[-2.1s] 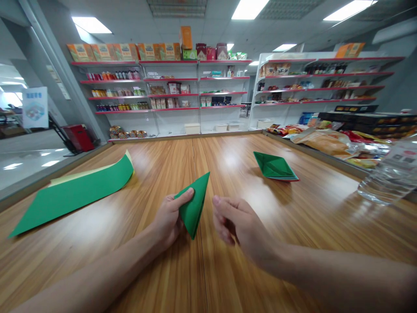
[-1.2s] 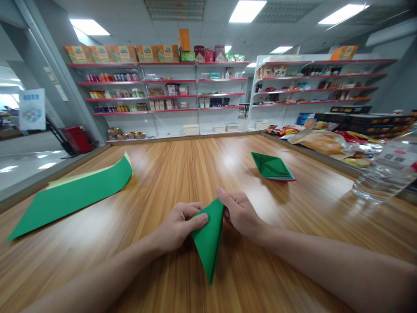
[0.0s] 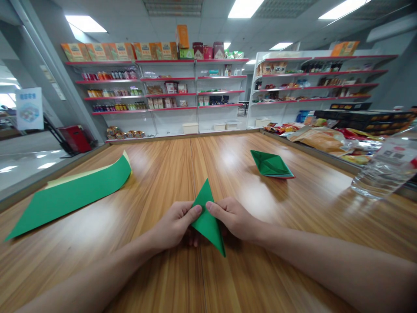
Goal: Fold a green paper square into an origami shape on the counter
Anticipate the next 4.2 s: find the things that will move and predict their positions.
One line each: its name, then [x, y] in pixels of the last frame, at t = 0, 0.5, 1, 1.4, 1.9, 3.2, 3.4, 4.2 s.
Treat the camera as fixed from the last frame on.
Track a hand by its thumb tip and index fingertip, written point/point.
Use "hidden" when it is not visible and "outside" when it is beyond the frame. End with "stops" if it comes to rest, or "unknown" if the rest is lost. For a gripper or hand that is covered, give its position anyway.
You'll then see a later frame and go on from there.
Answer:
green folded paper triangle: [207, 218] [206, 216] [205, 211] [202, 204] [199, 200] [195, 198] [195, 198] [192, 193]
left hand: [204, 208]/[205, 226] [203, 206]/[203, 226] [202, 205]/[203, 225] [199, 199]/[200, 217] [194, 195]/[197, 213] [196, 198]/[197, 211] [196, 197]/[195, 211] [194, 195]/[194, 202]
right hand: [208, 205]/[212, 229] [206, 206]/[210, 233] [204, 211]/[210, 237] [203, 212]/[215, 235] [204, 215]/[217, 230] [210, 219]/[224, 231] [205, 220]/[222, 230] [211, 193]/[219, 221]

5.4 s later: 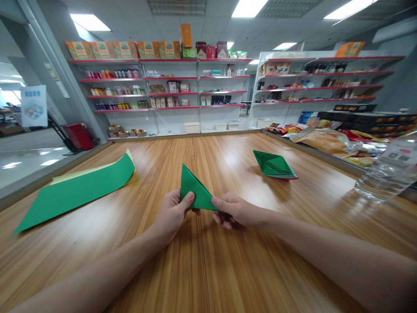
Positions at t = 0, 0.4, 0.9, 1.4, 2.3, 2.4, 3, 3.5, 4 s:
green folded paper triangle: [195, 192] [194, 192] [198, 196] [198, 196] [194, 193] [195, 192] [205, 206] [214, 224] [212, 215]
left hand: [198, 193]/[198, 203] [199, 193]/[198, 201] [201, 193]/[201, 203] [199, 192]/[197, 204] [196, 192]/[195, 202] [197, 192]/[196, 203] [206, 203]/[203, 218] [215, 218]/[209, 234] [213, 212]/[210, 225]
right hand: [212, 197]/[219, 225] [209, 199]/[225, 218] [214, 201]/[225, 224] [209, 213]/[229, 226] [215, 192]/[217, 228] [209, 204]/[219, 230] [209, 215]/[222, 242] [213, 213]/[231, 232] [210, 213]/[225, 238]

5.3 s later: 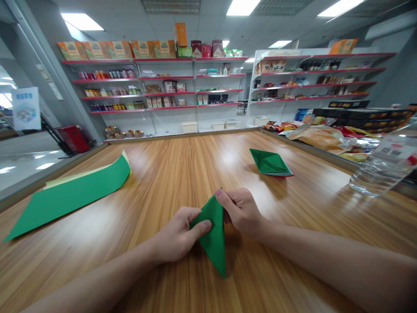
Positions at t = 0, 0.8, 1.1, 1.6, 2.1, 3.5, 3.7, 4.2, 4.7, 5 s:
green folded paper triangle: [214, 231] [211, 229] [211, 227] [206, 217] [201, 229] [192, 222] [192, 221] [201, 238] [197, 246] [197, 248]
left hand: [215, 224]/[204, 239] [211, 222]/[201, 236] [210, 218]/[208, 231] [204, 205]/[200, 220] [196, 189]/[181, 221] unknown
right hand: [217, 191]/[226, 218] [210, 205]/[225, 226] [209, 204]/[224, 223] [204, 214]/[224, 231] [197, 240]/[219, 262] [197, 264]/[215, 282] [197, 262]/[220, 275] [199, 232]/[215, 262] [200, 224]/[213, 259] [205, 207]/[216, 244]

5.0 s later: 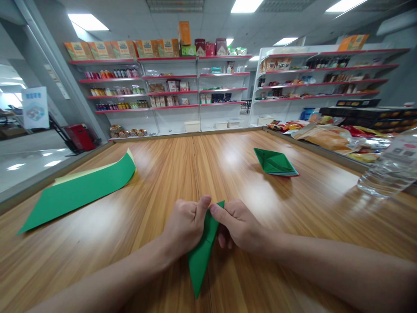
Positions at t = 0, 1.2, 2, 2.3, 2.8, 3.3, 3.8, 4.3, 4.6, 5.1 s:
green folded paper triangle: [203, 245] [206, 250] [207, 250] [204, 240] [203, 238] [197, 228] [195, 226] [196, 229] [200, 235] [200, 248]
left hand: [210, 198]/[201, 232] [209, 196]/[197, 226] [211, 194]/[195, 226] [200, 189]/[187, 221] [206, 188]/[192, 219] [197, 184]/[191, 212] [194, 183]/[184, 209] [196, 183]/[185, 209] [203, 189]/[195, 212] [209, 195]/[195, 220]
right hand: [210, 205]/[221, 242] [206, 220]/[226, 259] [203, 249]/[233, 287] [198, 245]/[222, 275] [199, 255]/[222, 279] [195, 261]/[214, 287] [194, 271]/[214, 287] [193, 278]/[213, 293] [201, 282]/[219, 312] [201, 233]/[223, 281]

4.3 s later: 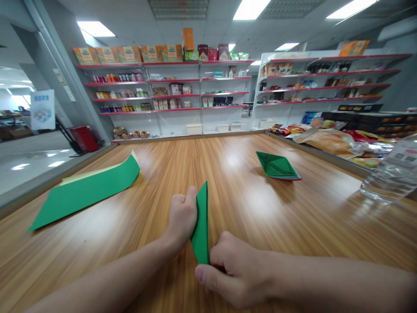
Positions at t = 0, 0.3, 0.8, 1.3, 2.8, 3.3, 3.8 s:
green folded paper triangle: [201, 230] [205, 236] [205, 248] [206, 256] [196, 239] [194, 245] [203, 239]
left hand: [201, 185]/[190, 210] [208, 191]/[200, 214] [214, 197]/[200, 221] [220, 204]/[206, 235] [215, 196]/[203, 222] [222, 220]/[214, 229] unknown
right hand: [199, 277]/[217, 293] [207, 281]/[223, 311] [207, 234]/[228, 281] [212, 224]/[222, 265] [219, 192]/[224, 213] [203, 231]/[204, 236] [194, 259]/[196, 270]

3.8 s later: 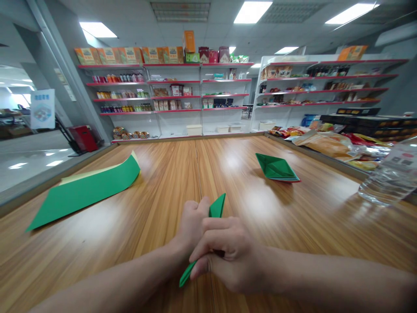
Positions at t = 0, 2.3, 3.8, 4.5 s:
green folded paper triangle: [203, 239] [194, 252] [194, 245] [190, 246]
right hand: [194, 259]/[196, 270] [201, 239]/[205, 242] [210, 208]/[214, 215] [211, 215]/[218, 220]

